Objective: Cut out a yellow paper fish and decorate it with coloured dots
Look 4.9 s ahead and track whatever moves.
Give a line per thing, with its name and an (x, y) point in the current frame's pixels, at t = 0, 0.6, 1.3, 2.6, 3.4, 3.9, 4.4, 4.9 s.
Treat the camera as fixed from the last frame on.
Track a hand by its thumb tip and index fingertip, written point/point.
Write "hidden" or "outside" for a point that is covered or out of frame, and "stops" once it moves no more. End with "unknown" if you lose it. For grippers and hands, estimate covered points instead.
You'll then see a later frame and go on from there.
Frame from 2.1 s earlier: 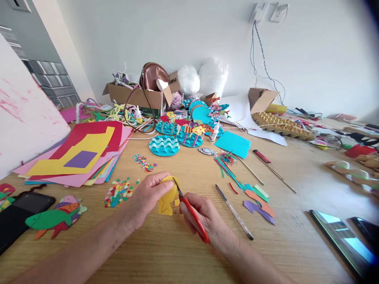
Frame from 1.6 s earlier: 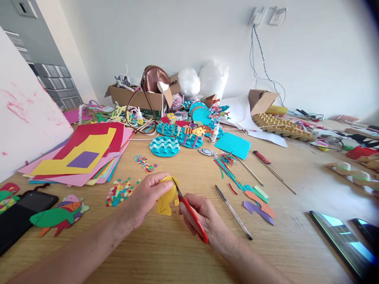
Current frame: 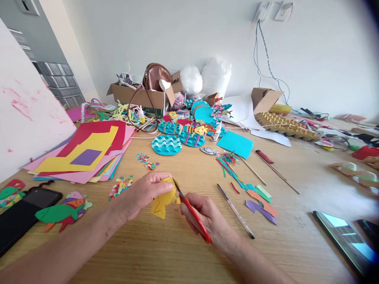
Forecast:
yellow paper fish: (164, 199) (168, 201) (165, 201) (174, 176) (155, 172) stops
red-handled scissors: (192, 211) (193, 210) (192, 210) (204, 177) (194, 203) (190, 209) stops
left hand: (178, 185)/(172, 193) (181, 188)/(181, 194) (179, 189)/(176, 196) (184, 182)/(181, 187) (170, 176)/(171, 179) (172, 178)/(175, 180) stops
right hand: (177, 204)/(188, 218) (179, 203)/(190, 218) (178, 204)/(187, 219) (189, 182)/(195, 178) (181, 198)/(192, 212) (179, 206)/(190, 219) (177, 204)/(187, 219) (176, 203)/(189, 219)

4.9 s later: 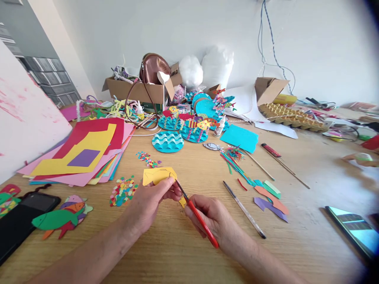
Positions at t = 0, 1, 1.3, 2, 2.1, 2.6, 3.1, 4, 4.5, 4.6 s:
yellow paper fish: (159, 175) (164, 184) (163, 194) (169, 200) (171, 200) (176, 202) (175, 203) (171, 204) stops
red-handled scissors: (195, 211) (196, 213) (199, 213) (201, 210) (201, 210) (201, 211) (201, 211) (202, 214) stops
left hand: (178, 179)/(179, 183) (169, 184)/(173, 181) (174, 185)/(170, 187) (179, 183)/(176, 188) (181, 184)/(177, 189) (182, 184)/(179, 191) (181, 186)/(178, 191) (180, 187)/(175, 192) stops

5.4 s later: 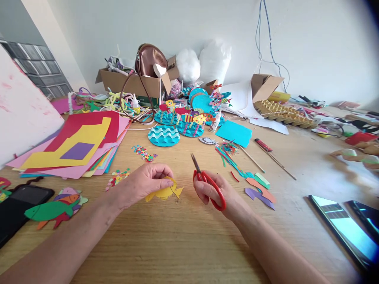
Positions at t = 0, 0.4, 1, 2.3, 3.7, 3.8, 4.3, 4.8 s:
yellow paper fish: (163, 192) (172, 207) (174, 176) (158, 168) stops
red-handled scissors: (204, 178) (193, 185) (203, 177) (192, 199) stops
left hand: (176, 182)/(173, 184) (181, 202)/(180, 192) (187, 183)/(181, 193) (176, 172)/(177, 177) stops
right hand: (192, 181)/(199, 192) (180, 203)/(184, 193) (189, 184)/(194, 182) (179, 194)/(185, 212) (178, 191)/(187, 211) (178, 191)/(188, 211) (178, 194)/(190, 212) (179, 194)/(188, 215)

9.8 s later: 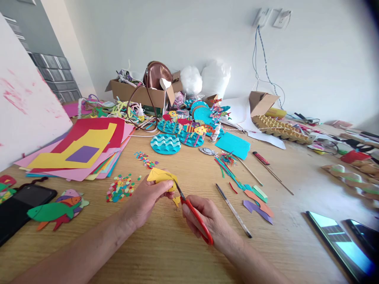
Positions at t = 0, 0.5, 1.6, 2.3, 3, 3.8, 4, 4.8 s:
yellow paper fish: (163, 177) (163, 176) (164, 178) (165, 177) (164, 178) (169, 185) (170, 186) (172, 187)
left hand: (175, 182)/(174, 182) (174, 181)/(174, 187) (175, 182)/(176, 188) (175, 180)/(175, 185) (174, 179)/(174, 183) (176, 181)/(171, 188) (178, 182)/(173, 189) (179, 184)/(175, 192)
right hand: (179, 207)/(192, 221) (179, 207)/(191, 221) (178, 207)/(192, 221) (178, 207)/(190, 221) (177, 208)/(191, 221) (179, 202)/(184, 221) stops

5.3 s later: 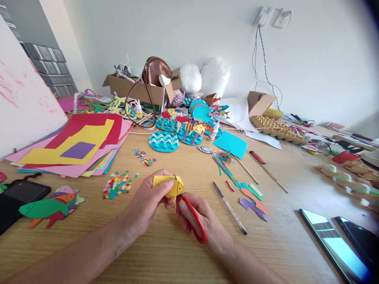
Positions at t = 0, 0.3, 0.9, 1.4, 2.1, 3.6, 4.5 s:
right hand: (177, 198)/(180, 215) (178, 198)/(181, 215) (178, 198)/(182, 216) (178, 199)/(187, 218) (178, 200)/(185, 219) (179, 201)/(188, 218) (179, 200)/(184, 219)

